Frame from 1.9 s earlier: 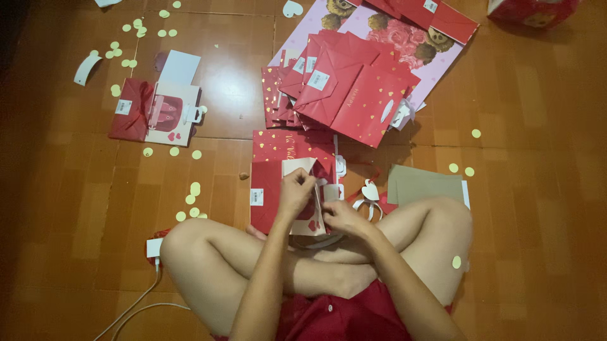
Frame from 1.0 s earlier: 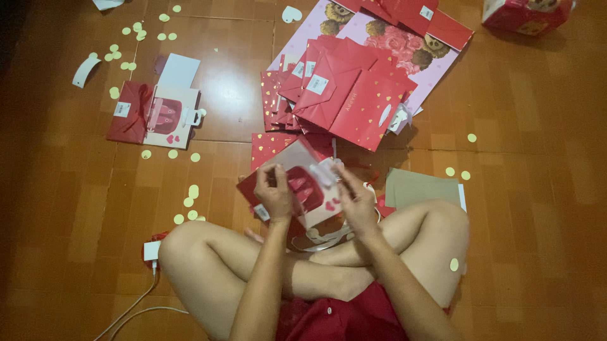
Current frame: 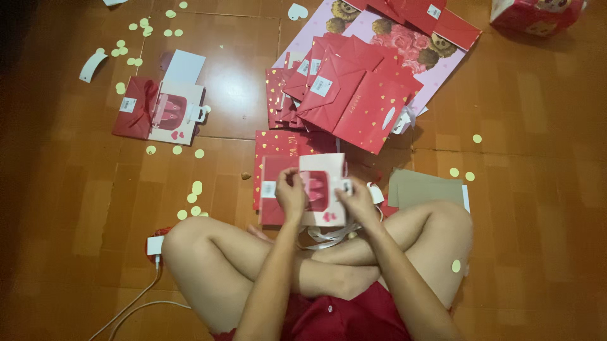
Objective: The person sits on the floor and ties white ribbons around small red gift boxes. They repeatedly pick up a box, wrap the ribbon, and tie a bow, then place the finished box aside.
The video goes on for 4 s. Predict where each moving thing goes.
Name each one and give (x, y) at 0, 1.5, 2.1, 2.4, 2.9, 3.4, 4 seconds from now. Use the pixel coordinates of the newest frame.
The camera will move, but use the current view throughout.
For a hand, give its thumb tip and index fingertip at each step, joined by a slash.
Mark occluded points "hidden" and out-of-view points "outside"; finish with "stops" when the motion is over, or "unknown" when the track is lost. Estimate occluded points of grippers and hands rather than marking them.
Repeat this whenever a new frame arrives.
cream and red gift bag with toaster picture: (303, 190) (356, 97) stops
red gift bag with gold hearts: (285, 152) (294, 171) stops
red ribbon: hidden hidden hidden (348, 208) (348, 208) (371, 178) (357, 165)
red and white heart tag: (376, 194) (376, 194) (376, 194) (376, 194) (376, 194) (376, 194) (351, 188)
white ribbon: (330, 237) (330, 237) (340, 206) (343, 207) (370, 201) (359, 208) (359, 208)
left hand: (297, 174)/(297, 170) (321, 180)/(316, 170) (328, 186)/(325, 181) (332, 197)/(326, 181) (333, 202)/(323, 189) (336, 203)/(323, 190) (335, 183)/(339, 188)
right hand: (335, 190)/(338, 181) (319, 224)/(321, 219) (346, 191)/(346, 189) (348, 181)/(350, 174) (368, 177)/(356, 182) (371, 178)/(379, 173) (368, 173)/(359, 171)

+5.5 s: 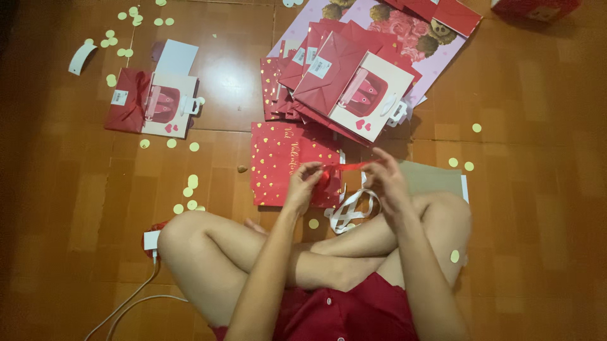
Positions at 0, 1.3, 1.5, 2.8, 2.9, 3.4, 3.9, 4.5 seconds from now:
red ribbon: (345, 168) (315, 159) (310, 165) (305, 167) (303, 166) (302, 167) (300, 165) (303, 156)
red and white heart tag: (322, 179) (303, 168) stops
left hand: (321, 171)/(322, 164) (331, 183)/(337, 168) (337, 190)/(337, 180) (328, 185)/(325, 183) (327, 184)/(324, 183) (323, 187)/(321, 186) stops
right hand: (372, 165)/(375, 151) (333, 196)/(327, 191) (333, 198)/(328, 194) (338, 184)/(337, 177) stops

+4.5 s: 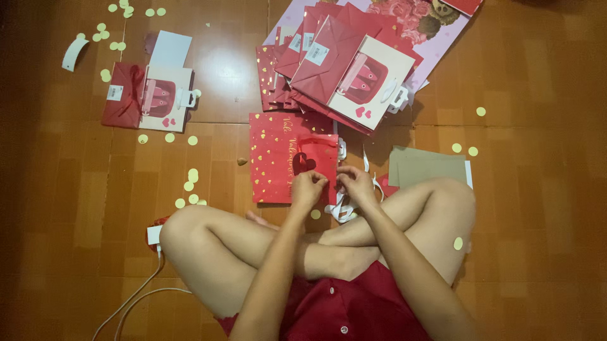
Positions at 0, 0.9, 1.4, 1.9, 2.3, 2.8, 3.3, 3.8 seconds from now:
red ribbon: (303, 147) (304, 149) (309, 145) (348, 176) (315, 154) (327, 158) (335, 163) (324, 158)
red and white heart tag: (303, 163) (303, 163) (303, 163) (311, 168) (317, 172) (328, 173) (326, 170) (331, 169)
left hand: (326, 179)/(323, 179) (327, 182)/(325, 182) (338, 176)/(327, 173) (331, 170)/(324, 169) (323, 176)/(313, 166) (325, 177)/(328, 175) (323, 179)/(328, 171) (326, 164)/(328, 167)
right hand: (338, 173)/(335, 168) (333, 182)/(331, 173) (341, 181)/(336, 176) (367, 163)/(365, 158) (345, 169)/(340, 165) (335, 165)/(333, 165) (342, 162)/(339, 161) (327, 180)/(325, 180)

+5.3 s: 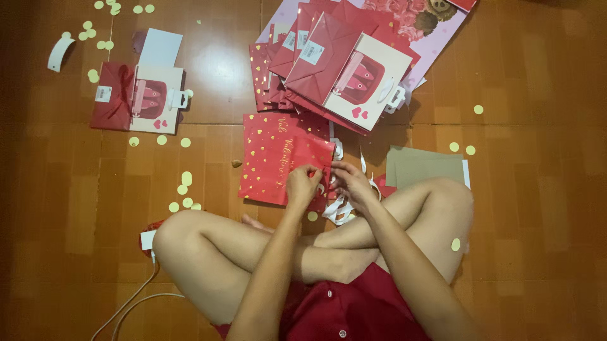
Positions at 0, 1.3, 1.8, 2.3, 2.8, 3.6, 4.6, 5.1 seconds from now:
red gift bag with gold hearts: (287, 164) (290, 173) (290, 172) (291, 171) (292, 171) (291, 171) (293, 166) (340, 161)
red ribbon: hidden (318, 176) (346, 171) (354, 167) (355, 164) (354, 163) hidden hidden
left hand: (320, 169)/(317, 169) (310, 153)/(317, 163) (313, 166)/(316, 162) (309, 190)/(316, 174) (322, 181)/(320, 178) (316, 176)/(309, 164) (320, 169)/(314, 166) (321, 167)/(319, 159)
right hand: (335, 168)/(329, 162) (333, 173)/(329, 171) (365, 157)/(359, 155) (375, 155)/(366, 154) (368, 156)/(361, 154) (381, 155)/(374, 153) (333, 184)/(325, 174) (337, 176)/(330, 168)

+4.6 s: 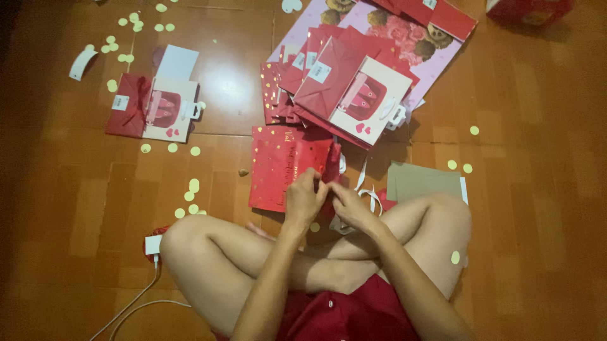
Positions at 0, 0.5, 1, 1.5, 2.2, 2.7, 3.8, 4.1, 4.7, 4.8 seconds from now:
red gift bag with gold hearts: (296, 178) (343, 174) (331, 185) (302, 158) (287, 170) (293, 168) (291, 170) stops
white ribbon: (361, 178) (361, 178) (361, 178) (361, 178) (354, 189) (354, 189) (335, 204) (331, 202) (317, 176) (315, 173)
left hand: (323, 181)/(317, 179) (325, 178)/(323, 170) (322, 170)/(325, 164) (330, 168)/(321, 157) (313, 177)/(310, 171) (317, 180)/(316, 175) (321, 178)/(318, 171) (320, 179)/(319, 176) (310, 171)/(309, 170) (308, 166)/(308, 164)
right hand: (334, 198)/(326, 188) (339, 189)/(332, 181) (344, 195)/(348, 159) (334, 177)/(337, 160) (366, 162)/(373, 160) (351, 163)/(352, 160) (327, 182)/(328, 177) (325, 183)/(327, 179) (325, 183)/(322, 172) (325, 185)/(322, 175)

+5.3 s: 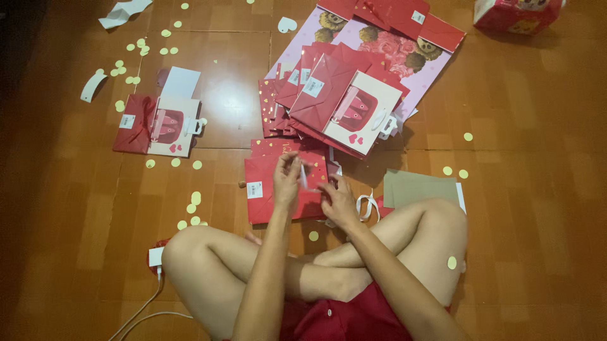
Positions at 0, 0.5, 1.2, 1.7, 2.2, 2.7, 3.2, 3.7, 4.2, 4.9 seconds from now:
red gift bag with gold hearts: (287, 187) (288, 188) (290, 196) (288, 198) (288, 199) (289, 200) (290, 200) (288, 197) (297, 196) (332, 123)
white ribbon: (305, 180) (316, 199) (318, 207) (317, 210) (322, 193) (316, 194) (335, 183) (319, 186) (318, 183) (369, 121)
left hand: (297, 159)/(299, 154) (310, 174)/(309, 173) (314, 185)/(313, 185) (315, 186)/(313, 186) (318, 189)/(315, 190) (323, 188)/(314, 189) (319, 187)/(313, 189) (318, 185)/(311, 181) (317, 180)/(312, 175) (294, 166)/(291, 160)
right hand: (324, 197)/(320, 181) (325, 189)/(336, 166) (325, 190)/(327, 181) (323, 193)/(324, 180) (326, 189)/(322, 181) (328, 190)/(326, 185) (354, 170)/(350, 171) (325, 209)/(320, 185) (323, 190)/(317, 176) (365, 145)/(380, 121)

